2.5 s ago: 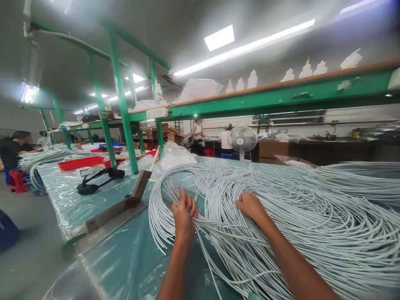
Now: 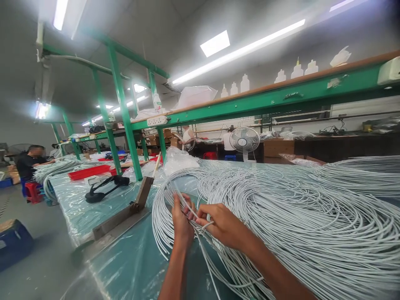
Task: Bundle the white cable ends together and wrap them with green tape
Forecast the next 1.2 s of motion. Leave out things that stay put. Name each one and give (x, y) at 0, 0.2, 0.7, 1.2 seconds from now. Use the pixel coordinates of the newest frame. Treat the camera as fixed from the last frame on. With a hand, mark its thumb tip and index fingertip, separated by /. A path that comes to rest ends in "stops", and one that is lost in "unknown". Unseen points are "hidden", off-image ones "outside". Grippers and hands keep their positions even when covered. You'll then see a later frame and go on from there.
right hand: (199, 220)/(200, 224) (195, 224)/(196, 227) (203, 200)/(198, 212) (200, 207)/(196, 208)

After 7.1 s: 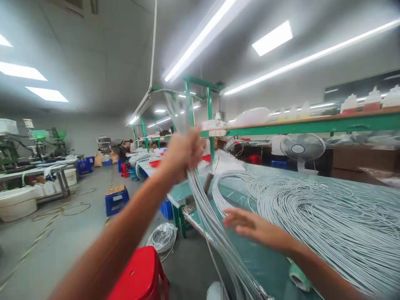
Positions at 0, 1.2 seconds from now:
right hand: (230, 237)/(223, 228) (252, 189)/(240, 173)

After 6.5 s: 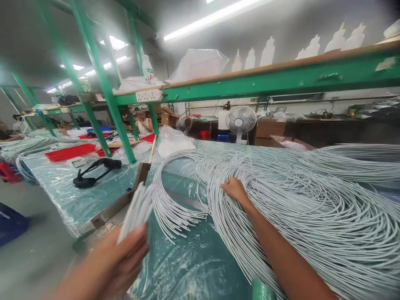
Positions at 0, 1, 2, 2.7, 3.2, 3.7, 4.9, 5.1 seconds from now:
bundle of white cables: hidden (209, 183) (222, 191) (209, 182) (196, 181) (197, 183) (196, 183) (190, 185)
right hand: (221, 184)/(224, 188) (225, 166)/(226, 169) (235, 158)/(236, 162) (217, 182)/(221, 181) (217, 177)/(222, 184) (214, 179)/(214, 182) (213, 162)/(213, 173) (216, 180)/(221, 186)

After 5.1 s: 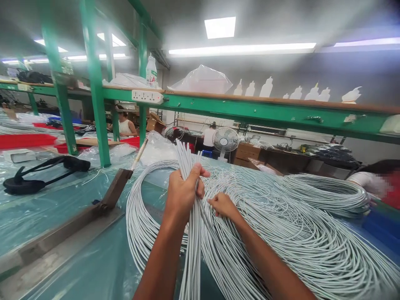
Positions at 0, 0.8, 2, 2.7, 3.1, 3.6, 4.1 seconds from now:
left hand: (202, 164)/(206, 175) (203, 161)/(206, 175) (212, 167)/(208, 182) (207, 162)/(210, 169) (204, 163)/(211, 173) (204, 163)/(211, 173) (208, 162)/(208, 175)
right hand: (208, 198)/(213, 205) (206, 192)/(208, 200) (210, 183)/(209, 193) (206, 206)/(210, 207) (205, 202)/(207, 205) (209, 200)/(212, 205) (215, 184)/(212, 194)

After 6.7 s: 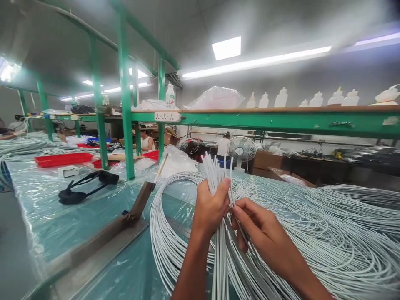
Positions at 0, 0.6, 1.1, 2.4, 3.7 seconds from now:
bundle of white cables: (219, 215) (217, 216) (211, 211) (217, 212) (213, 213)
left hand: (230, 177)/(224, 195) (234, 179)/(225, 187) (227, 176)/(218, 196) (232, 179)/(224, 201) (228, 175)/(221, 194)
right hand: (233, 209)/(234, 224) (229, 219)/(239, 239) (225, 219)/(229, 222) (227, 199)/(229, 202) (230, 210)/(233, 217)

